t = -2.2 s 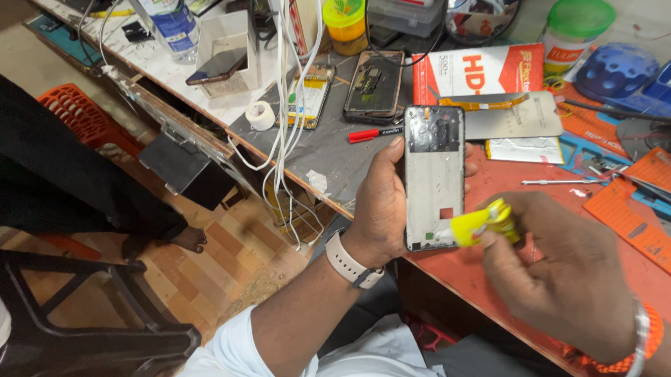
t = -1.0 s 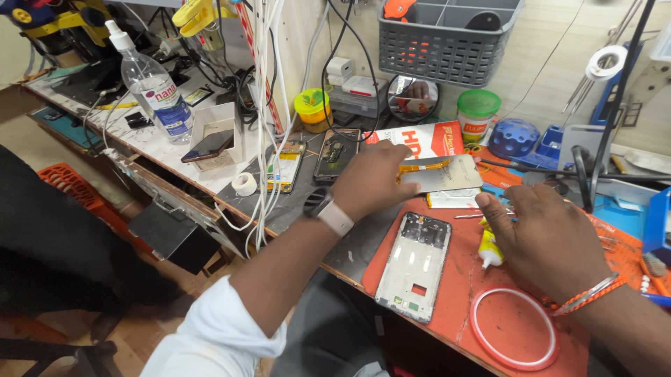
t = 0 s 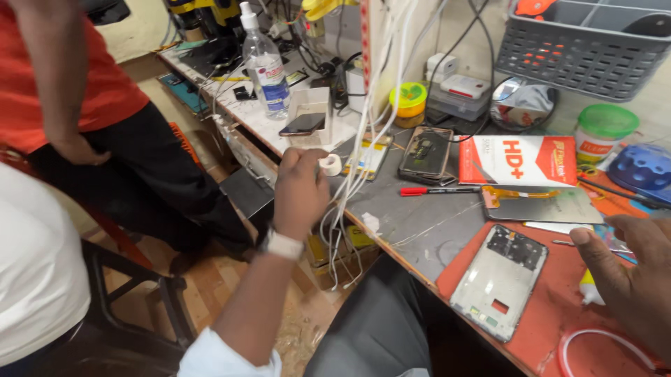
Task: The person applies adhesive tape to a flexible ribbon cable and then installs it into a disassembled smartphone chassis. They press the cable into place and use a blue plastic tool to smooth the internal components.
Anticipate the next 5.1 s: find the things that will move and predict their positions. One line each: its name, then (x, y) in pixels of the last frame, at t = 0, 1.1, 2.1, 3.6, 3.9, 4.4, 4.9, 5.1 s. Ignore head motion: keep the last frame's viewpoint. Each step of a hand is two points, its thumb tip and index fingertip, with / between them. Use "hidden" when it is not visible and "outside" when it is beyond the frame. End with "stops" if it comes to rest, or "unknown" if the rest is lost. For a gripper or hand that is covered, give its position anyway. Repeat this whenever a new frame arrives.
white tape roll: (329, 164) (510, 288) (498, 280) (502, 282) (499, 280) (505, 283) (509, 284) (512, 286)
left hand: (322, 174)/(323, 157) (481, 310)/(491, 289) (499, 306)/(488, 286) (505, 314)/(492, 291) (505, 311)/(490, 290) (514, 316)/(496, 292) stops
right hand: (581, 238)/(615, 231) (489, 331)/(512, 267) (505, 308)/(515, 284) (507, 310)/(518, 295) (507, 311)/(510, 284) (510, 314)/(513, 293) (530, 307)/(528, 286) (531, 305)/(540, 293)

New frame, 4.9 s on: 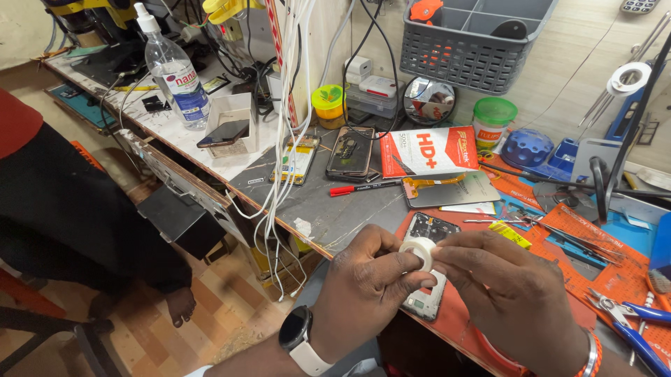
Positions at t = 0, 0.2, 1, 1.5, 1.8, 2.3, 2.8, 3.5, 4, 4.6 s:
white tape roll: (417, 254) (420, 256) (431, 256) (425, 252) (414, 243) (409, 244) (409, 249) (418, 272) (337, 212) (338, 205)
long strip of white tape: hidden hidden hidden hidden (439, 246) (441, 240) (440, 251) (447, 278) (448, 241) (422, 235)
left hand: (432, 286)/(418, 261) (432, 283)/(419, 262) (433, 281)/(423, 258) (421, 279)/(421, 254) (415, 262)/(409, 242) (415, 266)/(405, 244) (419, 270)/(406, 252) (421, 275)/(415, 279) (368, 219)/(346, 203) (397, 232)/(406, 245)
right hand: (445, 272)/(441, 253) (446, 270)/(451, 257) (453, 261)/(456, 251) (451, 261)/(452, 251) (465, 245)/(451, 243) (446, 261)/(449, 212) (460, 251)/(445, 250) (440, 285)/(474, 280) (504, 229)/(462, 239) (460, 251)/(484, 188)

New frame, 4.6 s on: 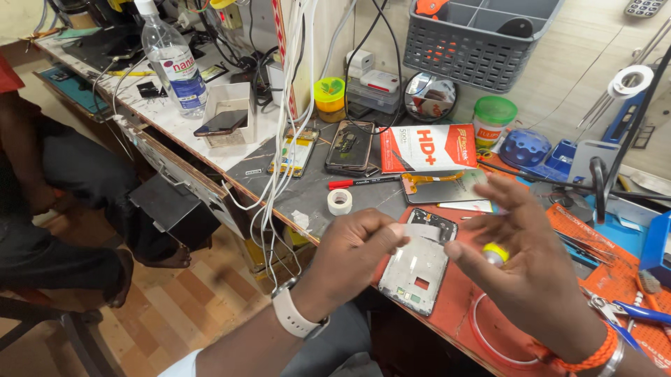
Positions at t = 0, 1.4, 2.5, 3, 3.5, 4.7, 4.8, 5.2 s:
phone display with orange ribbon cable: (448, 187) (448, 187) (448, 187) (448, 187) (450, 187) (365, 369) (367, 369) (372, 376)
long strip of white tape: (423, 232) (428, 260) (438, 239) (438, 234) (471, 218) (481, 290) (477, 294) (460, 338)
small piece of white tape: hidden hidden (406, 186) (397, 191) hidden (370, 245) (364, 255) (380, 281)
left hand: (397, 229)/(405, 242) (405, 250)/(394, 251) (429, 227)/(414, 190) (419, 224)/(407, 196) (419, 189)/(379, 159) (375, 314)/(371, 244) (371, 322)/(365, 259) (372, 333)/(380, 283)
right hand: (460, 249)/(486, 187) (438, 287)/(441, 220) (442, 267)/(426, 220) (467, 261)/(452, 246) (482, 220)/(486, 217) (513, 309)/(502, 293) (498, 315)/(479, 296) (473, 357)/(439, 329)

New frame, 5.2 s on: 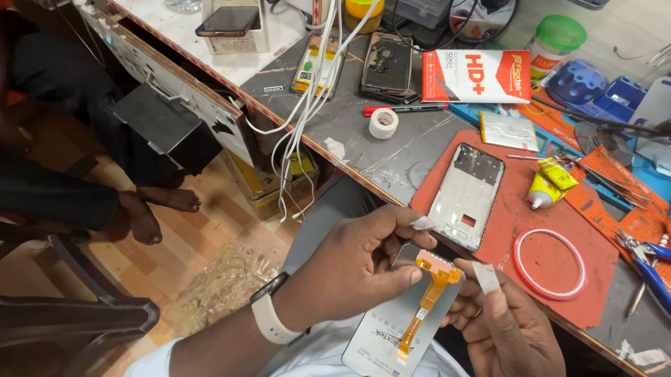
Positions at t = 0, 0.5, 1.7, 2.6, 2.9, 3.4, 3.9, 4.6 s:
long strip of white tape: (486, 279) (421, 299) (416, 275) (416, 279) (416, 279) (415, 279) (415, 272) (414, 278)
small blue plastic strip: hidden (449, 260) (436, 255) (431, 255) (429, 255) stops
left hand: (413, 277)/(422, 225) (427, 258)/(431, 220) (424, 258)/(428, 219) (419, 263)/(431, 220) (419, 262)/(426, 218) (419, 263)/(427, 218) (416, 264)/(419, 219) (408, 265)/(416, 214)
right hand: (502, 297)/(462, 269) (444, 310)/(471, 283) (442, 269)/(449, 259) (440, 270)/(450, 255) (436, 270)/(447, 261) (434, 269)/(446, 265) (430, 271)/(445, 268) (434, 277)/(446, 264)

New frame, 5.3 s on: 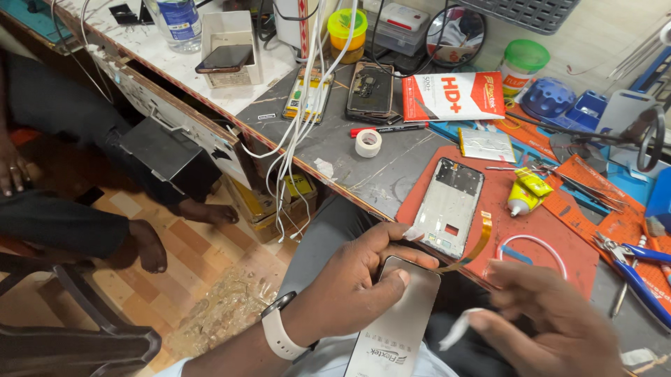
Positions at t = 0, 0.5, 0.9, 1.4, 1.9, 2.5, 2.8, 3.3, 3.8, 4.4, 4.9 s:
phone display with orange ribbon cable: (394, 325) (400, 330) (396, 334) (396, 338) (388, 323) (434, 331) (428, 330) (434, 331) (433, 330) (448, 345) (447, 352)
long strip of white tape: (457, 329) (414, 322) (410, 330) (408, 333) (425, 308) (445, 281) (445, 275) (450, 273) (456, 273) (468, 307) (469, 314)
small piece of white tape: (414, 232) (421, 244) (415, 249) (413, 245) (393, 230) (425, 247) (410, 228) (403, 199) (403, 203) (413, 226) (416, 232)
left hand: (402, 277)/(417, 233) (403, 290)/(420, 248) (398, 296)/(416, 253) (408, 293)/(418, 249) (394, 270)/(398, 231) (436, 303)/(431, 246) (430, 282)/(415, 227) (422, 268)/(404, 205) (427, 270)/(402, 203) (434, 299)/(410, 216) (433, 305)/(412, 220)
right hand: (477, 310)/(498, 267) (430, 331)/(423, 303) (419, 328)/(417, 315) (416, 336)/(415, 320) (436, 363)/(431, 337) (468, 283)/(461, 274) (466, 282)/(464, 278) (482, 283)/(467, 280) (483, 286)/(476, 280) (509, 325)/(500, 318) (509, 334)/(506, 327)

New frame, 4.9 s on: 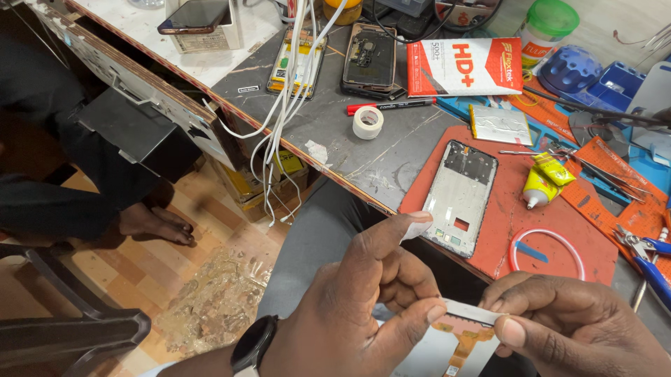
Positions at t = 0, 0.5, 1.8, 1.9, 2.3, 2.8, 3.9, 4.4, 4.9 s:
phone display with orange ribbon cable: (446, 353) (441, 347) (435, 336) (436, 336) (437, 338) (436, 341) (431, 341) (425, 337) (423, 344)
long strip of white tape: (471, 312) (464, 304) (458, 284) (457, 284) (457, 288) (456, 293) (454, 291) (438, 287) (446, 303)
small piece of white tape: (417, 227) (416, 227) (403, 205) (403, 208) (404, 215) (404, 218) (403, 217) (398, 214) (432, 215)
left hand: (435, 312)/(412, 214) (435, 307)/(414, 212) (426, 289)/(403, 195) (425, 290)/(403, 199) (422, 293)/(402, 208) (420, 298)/(401, 208) (417, 298)/(400, 205) (411, 298)/(401, 204) (442, 291)/(422, 215)
right hand: (509, 327)/(505, 319) (501, 317)/(494, 311) (488, 297)/(486, 286) (489, 294)/(492, 284) (489, 291)/(491, 287) (491, 302)/(491, 296) (484, 305)/(481, 288) (468, 308)/(463, 295) (464, 321)/(460, 304)

